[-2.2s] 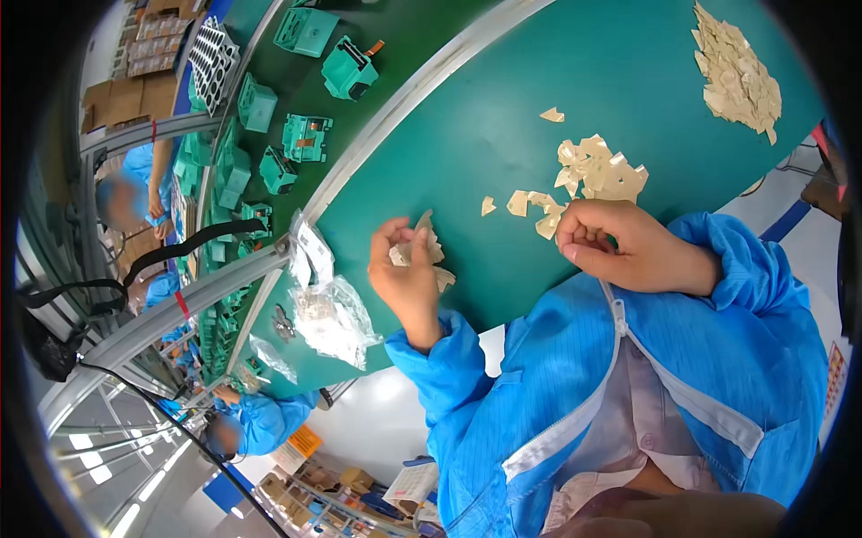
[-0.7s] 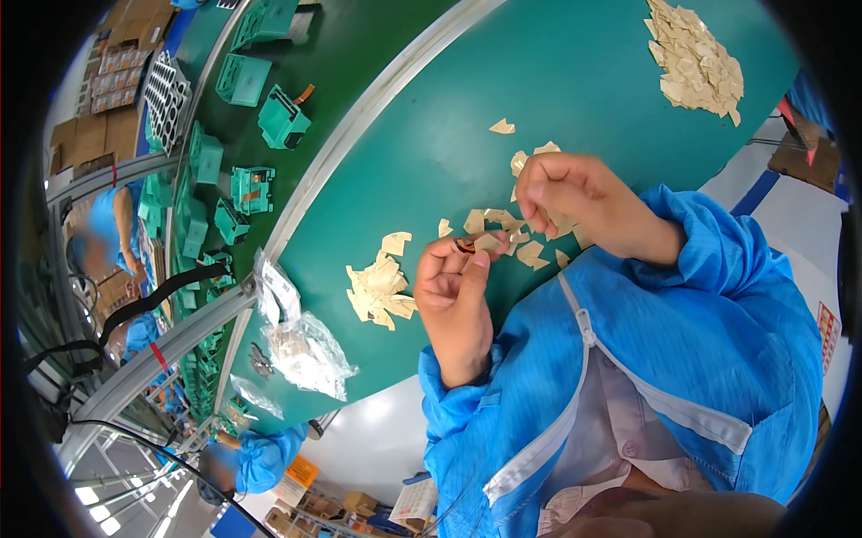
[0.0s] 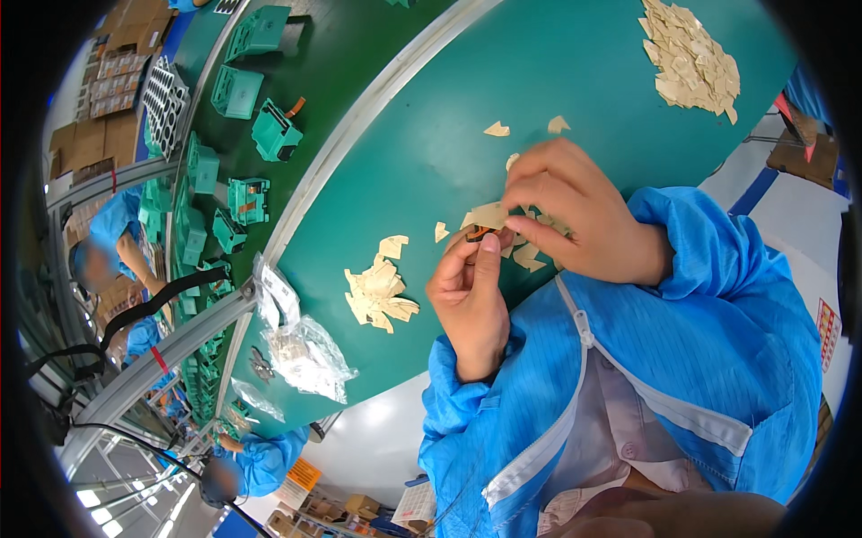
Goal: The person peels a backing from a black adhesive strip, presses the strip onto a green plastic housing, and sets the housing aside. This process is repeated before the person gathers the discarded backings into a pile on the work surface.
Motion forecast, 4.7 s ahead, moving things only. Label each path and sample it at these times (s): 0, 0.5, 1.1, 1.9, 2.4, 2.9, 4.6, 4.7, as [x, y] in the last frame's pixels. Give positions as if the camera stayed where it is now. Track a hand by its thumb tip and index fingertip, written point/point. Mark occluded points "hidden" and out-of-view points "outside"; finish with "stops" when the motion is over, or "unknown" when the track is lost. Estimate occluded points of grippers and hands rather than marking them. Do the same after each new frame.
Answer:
black adhesive strip: [482, 230] [493, 238] [526, 287] [537, 131] [532, 27] [532, 198] [539, 262] [538, 264]
green plastic housing: hidden hidden hidden outside [543, 132] [494, 271] [506, 282] [507, 282]
left hand: [491, 242]/[493, 232] [497, 240]/[489, 234] [493, 280]/[472, 268] [457, 246]/[446, 226] [521, 236]/[443, 180] [513, 264]/[482, 226] [522, 275]/[506, 245] [522, 278]/[506, 248]
right hand: [517, 222]/[513, 202] [518, 232]/[518, 227] [530, 223]/[534, 216] unknown

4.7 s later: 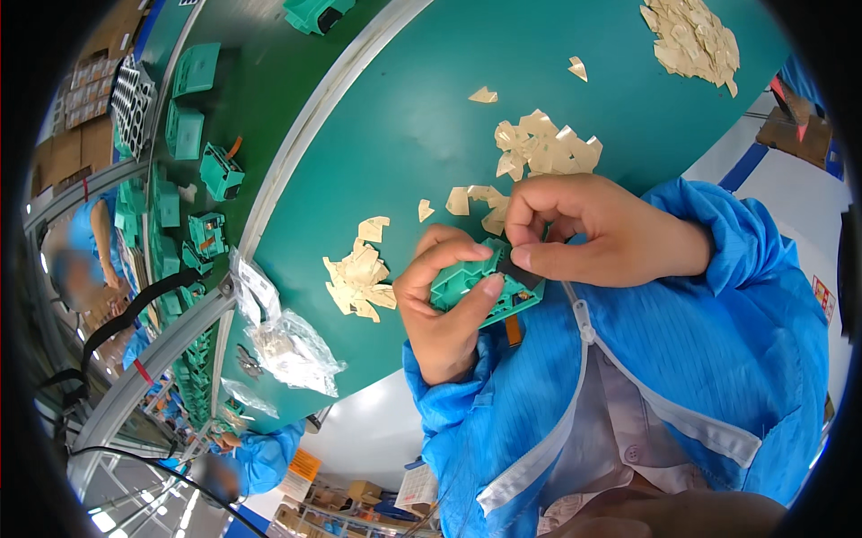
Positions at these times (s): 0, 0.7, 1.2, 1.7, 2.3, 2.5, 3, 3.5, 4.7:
black adhesive strip: [519, 268] [520, 292] [523, 289] [526, 282] [530, 277] [531, 273] [534, 264] [497, 258] hidden
green plastic housing: [485, 285] [530, 273] [537, 264] [545, 248] [552, 236] [556, 229] [561, 211] [540, 209] [233, 107]
left hand: [501, 279]/[483, 249] [488, 312]/[486, 269] [491, 310]/[489, 266] [501, 303]/[493, 260] [504, 303]/[492, 260] [509, 300]/[492, 259] [517, 291]/[496, 250] [473, 288]/[451, 248] [336, 183]/[324, 173]
right hand: [524, 262]/[527, 253] [525, 290]/[532, 283] [524, 290]/[538, 275] [531, 283]/[542, 267] [536, 272]/[544, 262] [536, 269]/[544, 259] [538, 260]/[550, 252] [516, 195]/[499, 177] [546, 144]/[539, 144]

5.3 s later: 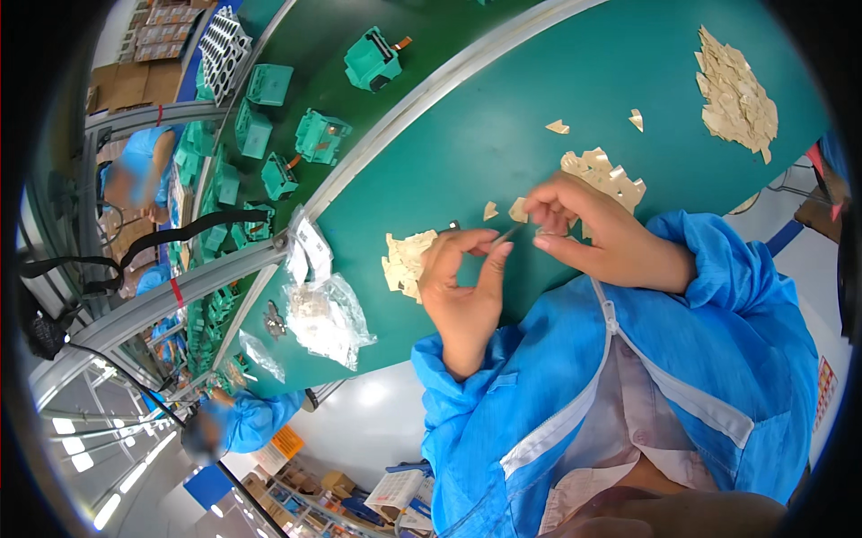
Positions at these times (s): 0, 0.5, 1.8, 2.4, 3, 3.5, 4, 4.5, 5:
black adhesive strip: [506, 235] [524, 241] [541, 227] [527, 210] [532, 210] [558, 270] [570, 283] [571, 185] [563, 102]
pile of beige paper backings: [599, 179] [599, 179] [599, 179] [599, 179] [599, 179] [599, 179] [599, 179] [599, 179] [590, 199]
left hand: [501, 244]/[487, 236] [535, 251]/[528, 231] [534, 238]/[533, 224] [527, 220]/[531, 215] [529, 221]/[533, 220] [535, 273]/[499, 231] [557, 274]/[516, 212] [544, 247]/[500, 191] [576, 254]/[518, 197]
right hand: [543, 241]/[534, 223] [546, 245]/[549, 231] [554, 220]/[547, 205] [547, 220]/[549, 204] [548, 210]/[552, 198] [584, 201]/[581, 195] [574, 269]/[568, 264] [590, 259]/[581, 248] [599, 156]/[586, 101]

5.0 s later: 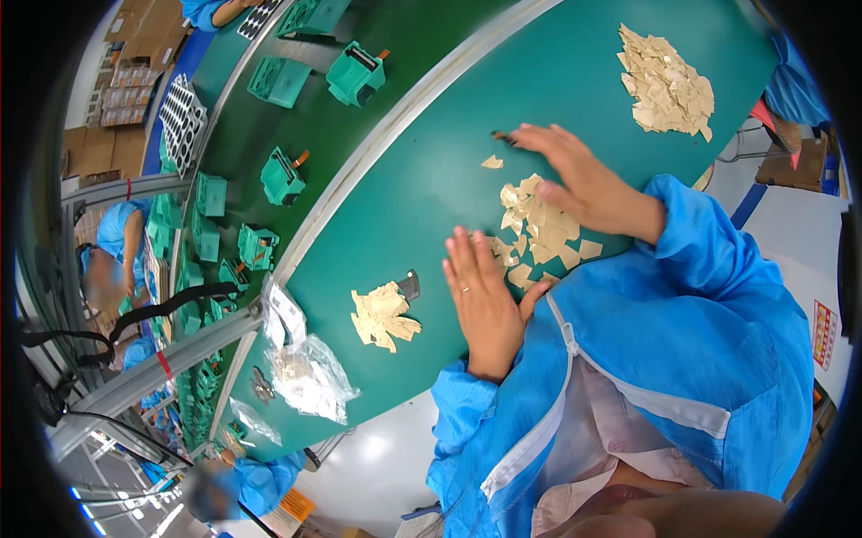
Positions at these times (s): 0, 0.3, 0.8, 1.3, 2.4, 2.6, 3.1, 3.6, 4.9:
black adhesive strip: [502, 137] [550, 144] [531, 180] [575, 137] outside outside [435, 147] [510, 79] [485, 199]
green plastic housing: hidden hidden hidden [677, 28] [646, 0] outside [535, 151] [547, 179] [520, 309]
green plastic housing: hidden hidden hidden hidden outside outside [470, 93] [486, 112] [486, 112]
pile of beige paper backings: [541, 225] [537, 227] [536, 222] [550, 208] [660, 101] stops
left hand: [541, 280]/[475, 235] [525, 306]/[441, 271] [561, 283]/[489, 218] [576, 226]/[504, 162] [651, 158]/[618, 90] [608, 187]/[577, 116] [503, 252]/[450, 216] [498, 269]/[444, 233] [552, 330]/[510, 261]
right hand: [544, 181]/[524, 131] [584, 215]/[557, 156] [565, 232]/[550, 174] [590, 207]/[589, 137] outside outside [529, 134]/[453, 131] [562, 159]/[515, 87] [523, 265]/[495, 201]

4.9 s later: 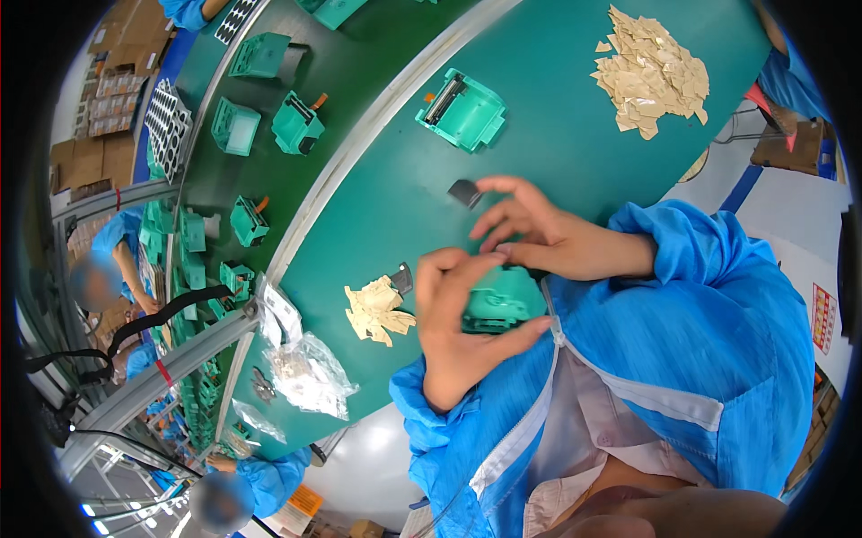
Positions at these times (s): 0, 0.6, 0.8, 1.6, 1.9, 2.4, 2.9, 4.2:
black adhesive strip: [466, 192] [543, 243] [544, 243] [533, 246] [538, 242] [527, 259] [514, 279] [514, 277]
green plastic housing: [502, 299] [493, 278] [496, 283] [495, 275] [497, 274] [499, 277] [502, 294] [499, 289]
left hand: [538, 318]/[492, 252] [484, 261]/[485, 242] [489, 267]/[489, 244] [511, 271]/[498, 240] [511, 265]/[502, 240] [513, 278]/[499, 249] [495, 302]/[484, 274] [504, 297]/[490, 271]
right hand: [506, 255]/[476, 194] [545, 235]/[555, 231] [534, 245]/[549, 239] [529, 251]/[541, 237] [530, 249]/[542, 235] [523, 255]/[531, 252] [519, 279]/[528, 271] [520, 273]/[529, 266]

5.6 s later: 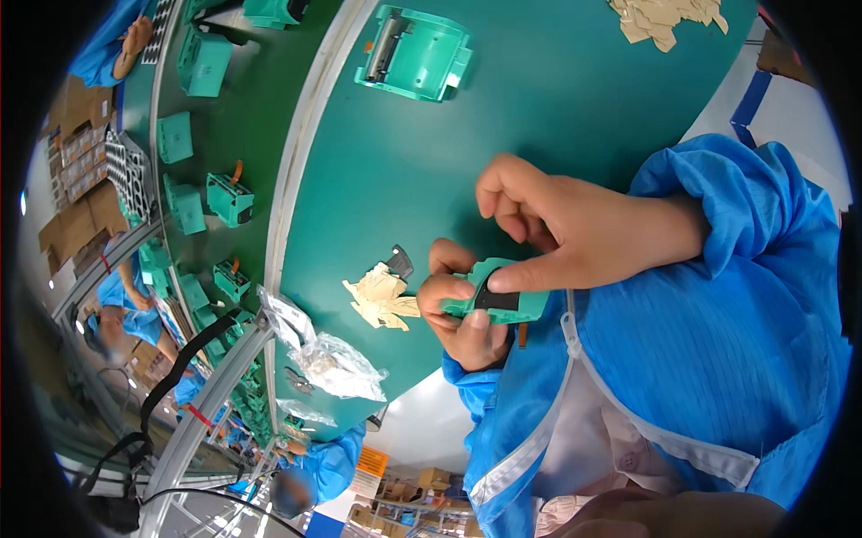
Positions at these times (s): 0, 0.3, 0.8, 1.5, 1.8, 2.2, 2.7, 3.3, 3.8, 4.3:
black adhesive strip: [497, 293] [452, 287] hidden hidden hidden hidden hidden hidden hidden hidden
green plastic housing: [496, 292] [456, 306] [202, 196] stops
black adhesive strip: hidden hidden hidden [366, 312] [359, 290] [476, 250] [482, 230] [474, 213] [468, 214] [483, 221]
left hand: [491, 313]/[469, 281] [418, 307]/[392, 268] [201, 158]/[190, 160] [375, 286]/[364, 289] [384, 289]/[370, 288] [479, 262]/[457, 244] [492, 243]/[478, 232] [481, 229]/[469, 213] [474, 225]/[474, 214] [489, 220]/[485, 220]
right hand: [506, 282]/[503, 246] [486, 229]/[469, 219] [519, 225]/[505, 221] [516, 247]/[512, 249] [492, 271]/[475, 265] [489, 247]/[465, 240] [514, 234]/[502, 220] [505, 208]/[494, 200] [506, 217]/[492, 199] [507, 211]/[506, 200]

